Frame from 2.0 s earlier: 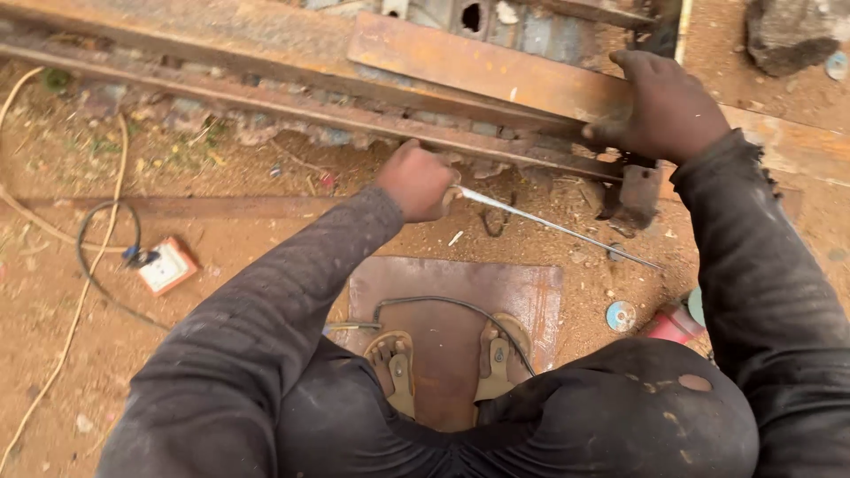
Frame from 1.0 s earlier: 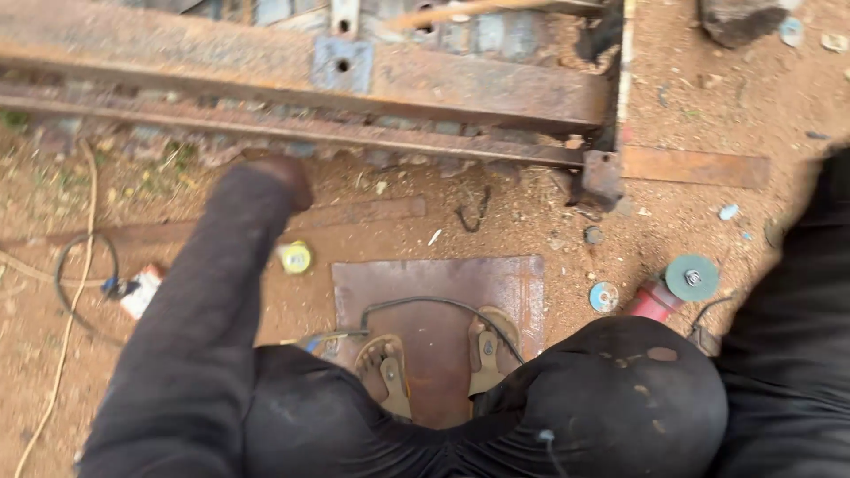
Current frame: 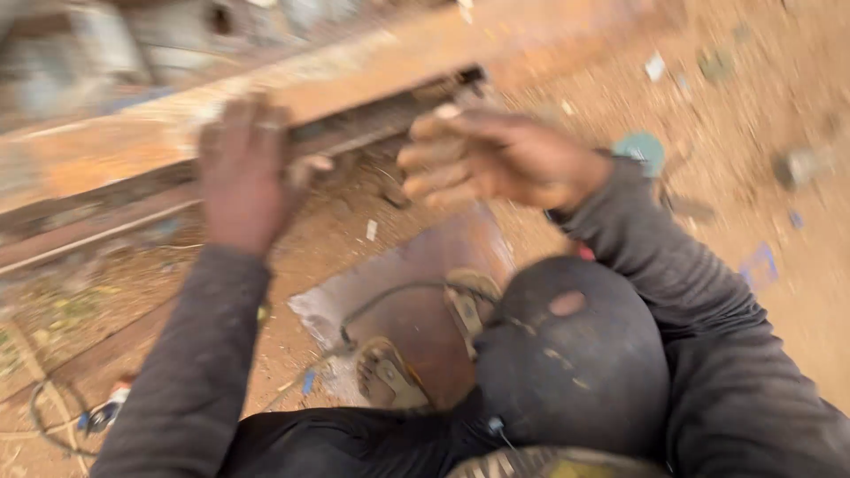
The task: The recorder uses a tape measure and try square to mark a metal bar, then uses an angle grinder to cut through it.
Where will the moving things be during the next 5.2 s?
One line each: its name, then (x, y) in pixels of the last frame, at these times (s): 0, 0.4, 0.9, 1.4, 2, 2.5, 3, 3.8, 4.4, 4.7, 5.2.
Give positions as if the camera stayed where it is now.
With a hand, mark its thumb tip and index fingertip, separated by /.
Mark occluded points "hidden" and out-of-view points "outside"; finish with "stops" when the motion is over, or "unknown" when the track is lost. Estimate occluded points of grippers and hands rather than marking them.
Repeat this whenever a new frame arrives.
rusty flat metal bar: (305, 93) (284, 76) (313, 72) (340, 68) (340, 68) (340, 68) (340, 68) (296, 116) (476, 254) (503, 249) (504, 248)
steel try square: hidden (610, 196) (610, 196) (733, 248) (543, 16) (602, 16) (627, 113) (635, 146) (493, 242) (515, 239) (523, 243)
left hand: (308, 168)/(275, 109) (269, 161)/(240, 126) (217, 203)/(216, 203) (352, 227)/(346, 218) (345, 221)/(340, 207) (351, 233)/(349, 214) (324, 160)/(311, 153) (353, 136)/(310, 54) (378, 313)/(405, 295) (418, 267)/(436, 274) (439, 252)/(425, 290)
right hand: (457, 111)/(431, 128) (615, 210)/(636, 215) unknown

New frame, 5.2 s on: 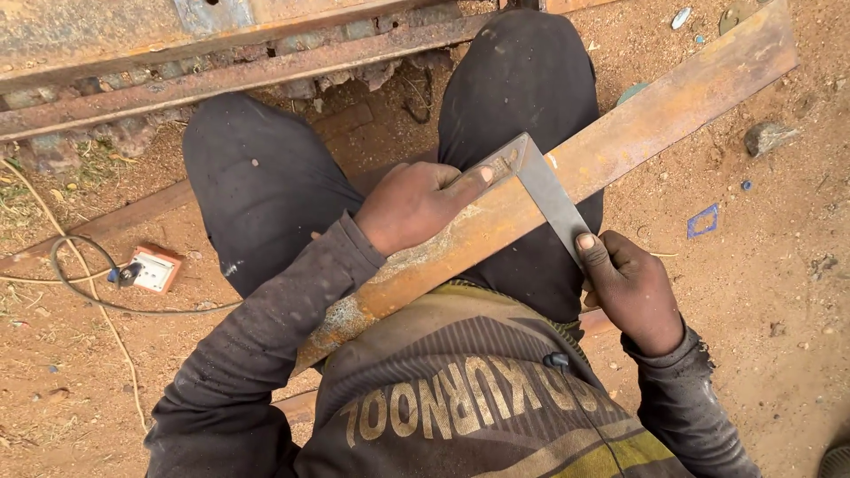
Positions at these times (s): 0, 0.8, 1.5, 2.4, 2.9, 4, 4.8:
rusty flat metal bar: (545, 193) (547, 181) (533, 174) (518, 201) (527, 201) (533, 198) (508, 205)
steel try square: (551, 197) (540, 200) (517, 156) (548, 207) (553, 206) (557, 212) (518, 219)
small white chalk piece: hidden hidden hidden (574, 171) (559, 163) (547, 163) hidden
left hand: (487, 180)/(458, 215) (499, 181)/(458, 201) (505, 166)/(499, 178) (508, 163)/(449, 208) (516, 167)/(453, 214) (521, 171)/(452, 217) (463, 207)/(416, 220)
right hand: (582, 239)/(584, 271) (574, 241)/(571, 276) (463, 226)/(466, 201) (569, 195)/(581, 179) (568, 183)/(572, 161) (566, 197)/(565, 170) (596, 283)/(591, 282)

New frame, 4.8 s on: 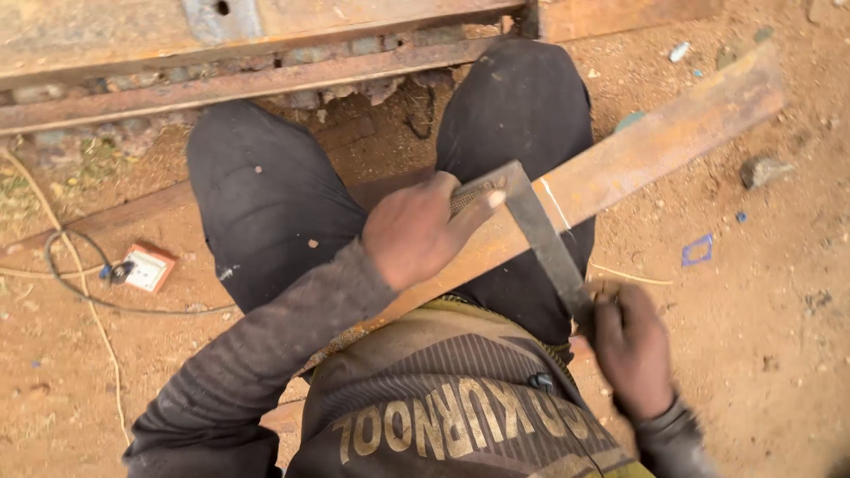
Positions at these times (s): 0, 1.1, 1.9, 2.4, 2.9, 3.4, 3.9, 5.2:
rusty flat metal bar: (538, 212) (336, 280) outside outside (596, 9) (596, 9) (596, 9) outside
steel try square: (538, 228) outside outside stops
red angle grinder with green disc: hidden hidden (615, 191) (607, 229) (670, 242) (776, 212) (772, 172) (730, 171)
left hand: (490, 211)/(439, 220) (348, 262)/(333, 272) outside outside (593, 288)/(612, 247) (681, 297)/(682, 252) (660, 242)/(665, 221) (605, 66)/outside
right hand: (605, 297)/(600, 296) outside outside (583, 246)/(604, 251) (658, 247)/(660, 232) (808, 218)/(775, 184) (764, 160)/(774, 135) (712, 158)/(722, 149)

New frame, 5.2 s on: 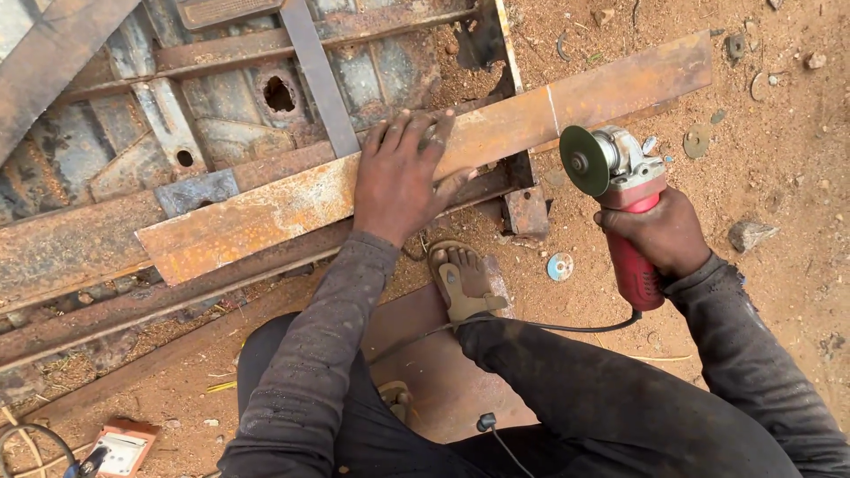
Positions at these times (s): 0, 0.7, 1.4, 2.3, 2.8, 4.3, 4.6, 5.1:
rusty flat metal bar: (432, 157) (419, 157) (406, 159) (393, 163) (393, 165) (385, 165) (383, 165) (328, 184)
red angle grinder with green disc: (631, 219) (633, 215) (632, 206) (633, 193) (632, 187) (633, 173) (636, 171) (644, 159)
right hand: (603, 221)/(612, 208) (605, 215)/(611, 201) (602, 203)/(607, 192) (602, 189)/(606, 179) (602, 186)/(606, 176) (602, 171)/(603, 159) (602, 169)/(608, 161) (611, 158)/(614, 150)

